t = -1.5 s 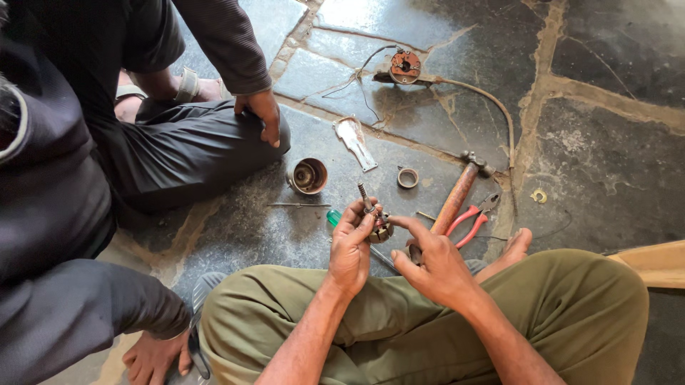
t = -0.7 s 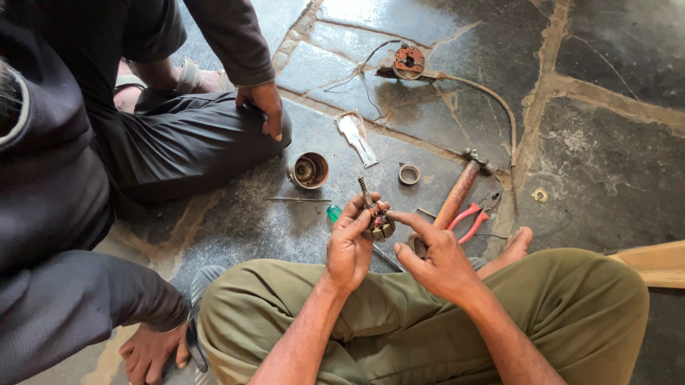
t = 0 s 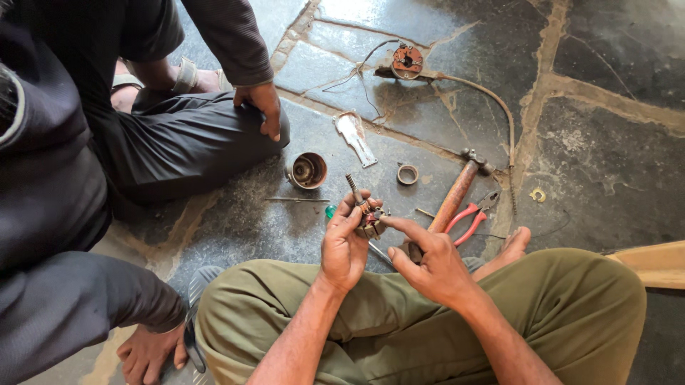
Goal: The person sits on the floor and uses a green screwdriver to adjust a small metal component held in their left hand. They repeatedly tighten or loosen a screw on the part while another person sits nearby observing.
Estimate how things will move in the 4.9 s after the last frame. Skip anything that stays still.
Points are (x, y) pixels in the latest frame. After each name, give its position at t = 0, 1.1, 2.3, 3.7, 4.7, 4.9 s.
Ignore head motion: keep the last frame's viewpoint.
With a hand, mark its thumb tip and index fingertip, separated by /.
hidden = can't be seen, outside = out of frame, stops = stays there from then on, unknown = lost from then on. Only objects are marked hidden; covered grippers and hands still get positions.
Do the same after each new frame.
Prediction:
small metal motor armature: (367, 215) (519, 258) outside hidden hidden hidden
left hand: (350, 209)/(360, 194) (412, 217)/(407, 201) (490, 217)/(486, 198) (535, 235)/(522, 212) outside outside
right hand: (386, 253)/(380, 219) (451, 276)/(441, 246) (527, 257)/(519, 213) (609, 293)/(602, 253) outside outside

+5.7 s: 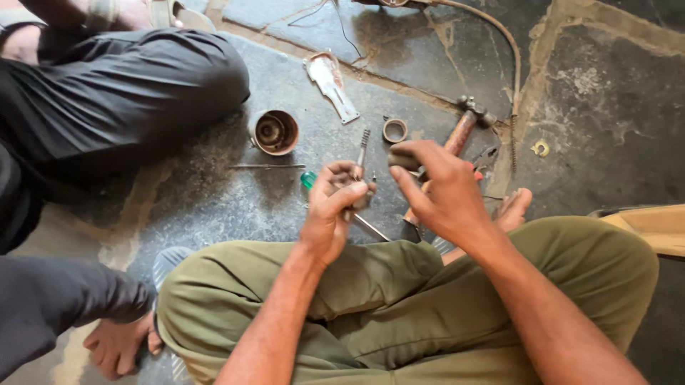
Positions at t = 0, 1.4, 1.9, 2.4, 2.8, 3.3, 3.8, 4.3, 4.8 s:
small metal motor armature: (358, 187) (316, 204) (333, 174) (352, 177) (352, 177) (352, 177) (341, 153) (339, 147) (350, 144)
green-handled screwdriver: (314, 184) (463, 84) (446, 107) (437, 198) (373, 254) (435, 218) (420, 211) (395, 204) (387, 208)
small grey sandpaper piece: (404, 161) (383, 204) stops
left hand: (357, 184)/(352, 168) (304, 152)/(313, 160) (355, 165)/(338, 141) (337, 142)/(349, 137) (320, 144)/(330, 139) (349, 156)/(340, 127) (340, 159)/(340, 135) stops
right hand: (396, 174)/(397, 153) (455, 124)/(433, 143) (400, 147)/(389, 153) (380, 170)/(373, 163) (364, 211)/(362, 167) (418, 221)/(421, 189) (414, 227)/(416, 185) (411, 243)/(403, 204) (404, 248)/(394, 214)

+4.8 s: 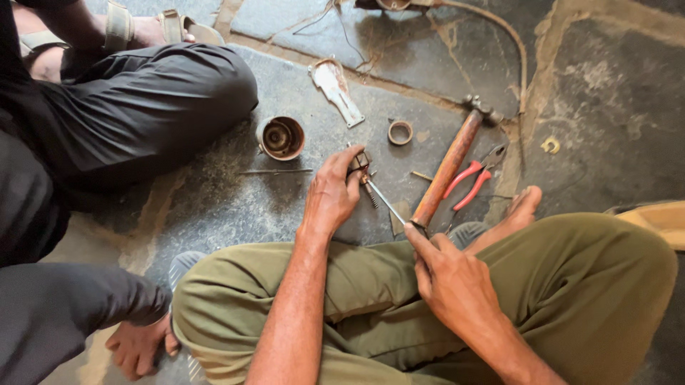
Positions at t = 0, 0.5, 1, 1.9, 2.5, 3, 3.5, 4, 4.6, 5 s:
small metal motor armature: (361, 166) (379, 171) (373, 173) (374, 174) (373, 175) (368, 177) (367, 178) (375, 177) (377, 175) (351, 172)
green-handled screwdriver: (401, 220) (397, 225) (397, 224) (410, 239) (410, 240) (407, 238) (409, 239) (409, 239) (407, 237) (393, 217)
right hand: (418, 262)/(408, 227) (415, 270)/(403, 227) (413, 267)/(402, 226) (410, 268)/(402, 230) (409, 267)/(401, 231) (407, 269)/(400, 230) (407, 267)/(399, 229) (406, 267)/(398, 229) (405, 264)/(399, 229) (402, 258)/(394, 220)

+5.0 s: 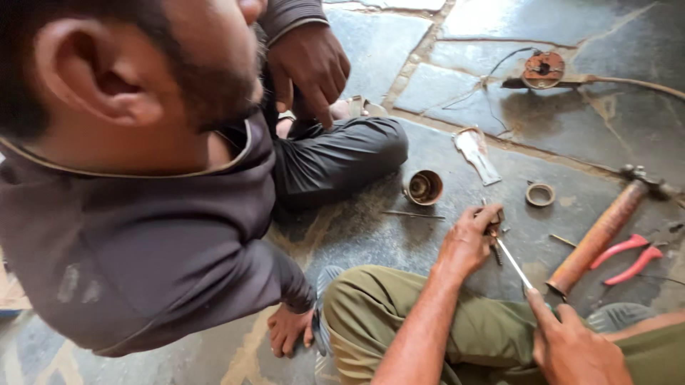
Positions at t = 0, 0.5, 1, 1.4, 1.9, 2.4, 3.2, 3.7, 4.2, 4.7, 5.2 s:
green-handled screwdriver: (529, 287) (533, 291) (549, 314) (547, 314) (546, 311) (546, 314) (545, 311) (545, 313) stops
right hand: (538, 335)/(530, 291) (542, 338)/(534, 295) (546, 344)/(539, 301) stops

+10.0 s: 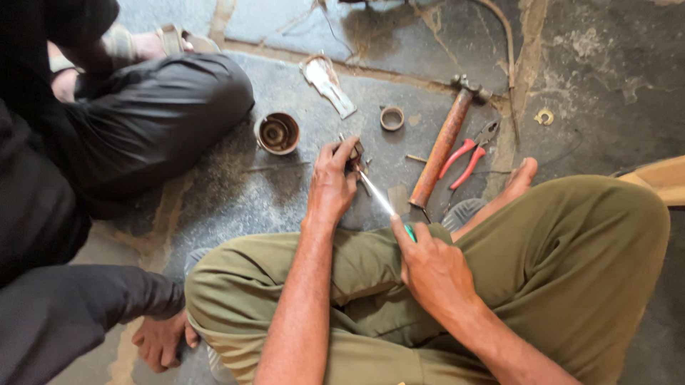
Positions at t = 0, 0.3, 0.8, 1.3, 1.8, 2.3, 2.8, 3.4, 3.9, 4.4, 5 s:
small metal motor armature: (354, 156) (355, 156) (355, 156) (355, 156) (354, 156) (353, 160) (356, 162) (353, 186) (367, 183) (359, 182) (358, 179)
green-handled screwdriver: (408, 230) (406, 229) (406, 230) (406, 229) (406, 228) (410, 188) (415, 151) (442, 141) (435, 152) (430, 152) (414, 186)
left hand: (352, 173)/(354, 137) (351, 174)/(353, 138) (351, 175)/(353, 137) (353, 177)/(355, 138) (352, 176)/(354, 137) (361, 176)/(349, 139) (359, 177)/(351, 140) (370, 204)/(333, 178) (379, 205)/(357, 174) (377, 195)/(347, 172) (380, 184)/(342, 172)
right hand: (410, 252)/(397, 217) (408, 253)/(395, 216) (410, 257)/(397, 219) (410, 254)/(397, 217) (410, 253)/(396, 215) (412, 202)/(415, 174) (377, 161)/(381, 162) (377, 138)/(373, 147) (384, 163)/(379, 167) (374, 145)/(370, 155) (367, 170)/(366, 166)

